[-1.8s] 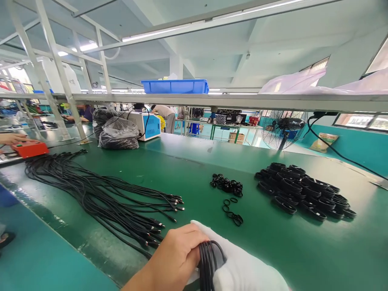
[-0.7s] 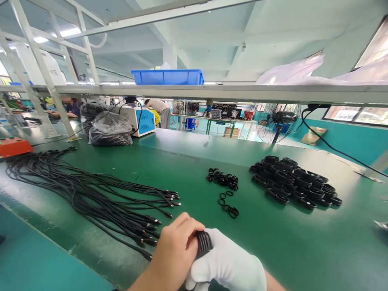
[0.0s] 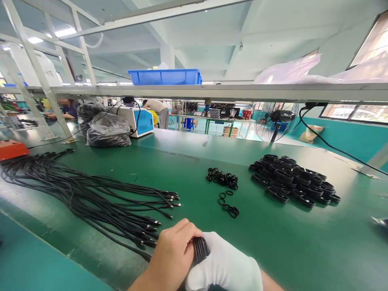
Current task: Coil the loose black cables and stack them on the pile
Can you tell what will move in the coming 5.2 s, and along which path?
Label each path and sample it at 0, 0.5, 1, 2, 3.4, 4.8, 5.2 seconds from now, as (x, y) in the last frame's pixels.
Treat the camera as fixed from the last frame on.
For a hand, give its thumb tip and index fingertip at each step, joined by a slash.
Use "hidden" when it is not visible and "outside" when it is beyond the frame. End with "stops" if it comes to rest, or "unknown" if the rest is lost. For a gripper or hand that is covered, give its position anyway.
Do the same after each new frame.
black cable: (200, 252) (205, 247) (203, 249) (211, 250) (212, 232) (212, 233) (222, 237)
small black elastic band: (222, 201) (222, 201) (222, 201) (222, 201) (201, 239) hidden (206, 242)
left hand: (185, 238)/(200, 241) (191, 231)/(196, 231) (190, 237)/(188, 247) (201, 242)/(212, 238) (197, 235)/(196, 242) (198, 247)/(203, 258) (196, 243)/(202, 245)
right hand: (186, 290)/(188, 264) (195, 267)/(188, 256) (194, 269)/(189, 264) (203, 269)/(202, 264) (207, 241)/(208, 235) (213, 260)/(207, 233) (223, 271)/(210, 235)

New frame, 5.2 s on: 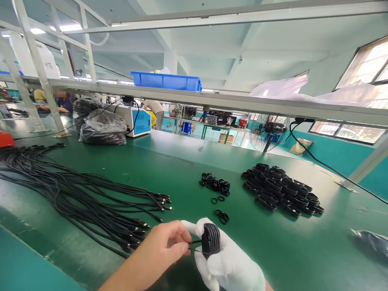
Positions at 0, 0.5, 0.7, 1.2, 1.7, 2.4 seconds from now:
black cable: (211, 241) (208, 239) (203, 244) (191, 238) (193, 239) (189, 247)
small black elastic band: (195, 245) (197, 237) hidden hidden hidden hidden
left hand: (185, 246)/(191, 249) (195, 231)/(192, 224) (192, 233)/(202, 221) (195, 224)/(191, 221) (197, 235)/(189, 240) (178, 237)/(192, 235)
right hand: (210, 274)/(200, 238) (204, 264)/(193, 231) (204, 266)/(186, 246) (188, 242)/(181, 233) (184, 260)/(185, 239) (183, 277)/(176, 243)

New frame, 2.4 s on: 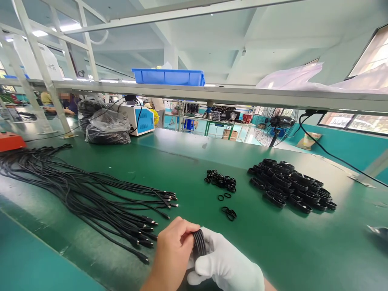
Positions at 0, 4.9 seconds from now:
left hand: (186, 235)/(200, 232) (206, 232)/(202, 246)
right hand: (194, 275)/(184, 240) (191, 246)/(181, 281)

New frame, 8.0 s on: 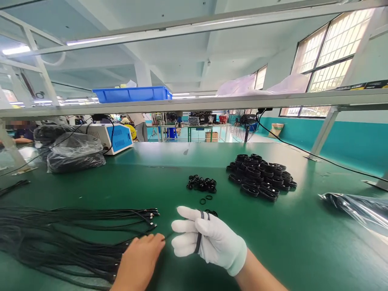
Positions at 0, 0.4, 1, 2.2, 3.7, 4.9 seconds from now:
black cable: (199, 238) (191, 242) (184, 259) (176, 269) (198, 228) (178, 275)
left hand: (161, 245)/(164, 253) (170, 272)/(170, 284) (151, 239)/(158, 239) (168, 265)/(161, 261) (165, 250)/(171, 258) (169, 256)/(169, 259)
right hand: (205, 222)/(187, 212) (186, 230)/(177, 228) (185, 249)/(167, 243) outside (198, 204)/(190, 200) (170, 272)/(156, 286)

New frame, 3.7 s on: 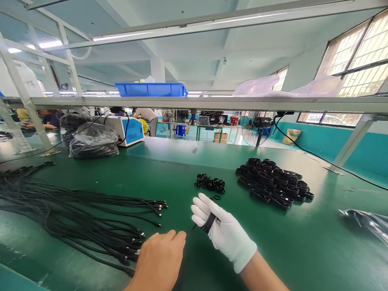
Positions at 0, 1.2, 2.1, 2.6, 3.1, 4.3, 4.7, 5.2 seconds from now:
black cable: (209, 223) (189, 263) (194, 267) (198, 275) (180, 274) (184, 257) (186, 251) (187, 255)
left hand: (175, 239)/(180, 247) (180, 245)/(180, 248) (187, 262)/(187, 271) (185, 267)/(201, 260) (173, 254)/(189, 259) (176, 245)/(179, 239) (184, 276)/(180, 275) (172, 263)/(178, 258)
right hand: (211, 200)/(202, 195) (183, 259)/(168, 269) (185, 275)/(182, 286) unknown

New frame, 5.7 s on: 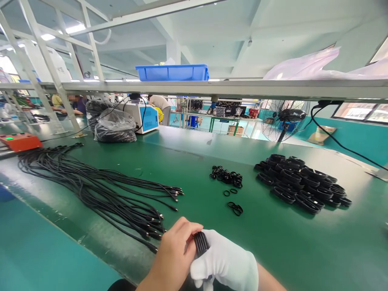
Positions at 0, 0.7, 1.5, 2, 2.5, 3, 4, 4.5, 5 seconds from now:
black cable: (202, 251) (215, 245) (234, 226) (226, 231) (233, 225) (214, 238) (230, 233) (226, 237) (214, 222)
small black elastic band: (231, 205) (231, 205) (219, 197) (213, 237) (202, 240) (219, 253) (220, 231) (224, 233) hidden
left hand: (187, 238)/(202, 235) (202, 235)/(215, 226) (223, 199)/(221, 202) (207, 236)/(207, 239) (203, 250)/(206, 236) (216, 263)/(215, 238) (216, 230)/(215, 226) (210, 220)/(220, 209) (209, 202)/(208, 206)
right hand: (191, 278)/(192, 267) (205, 264)/(201, 259) (220, 231)/(217, 220) (216, 228)/(217, 226) (211, 235)/(206, 220) (205, 262)/(210, 204) (231, 256)/(218, 226) (235, 254)/(200, 231) (209, 229)/(203, 213)

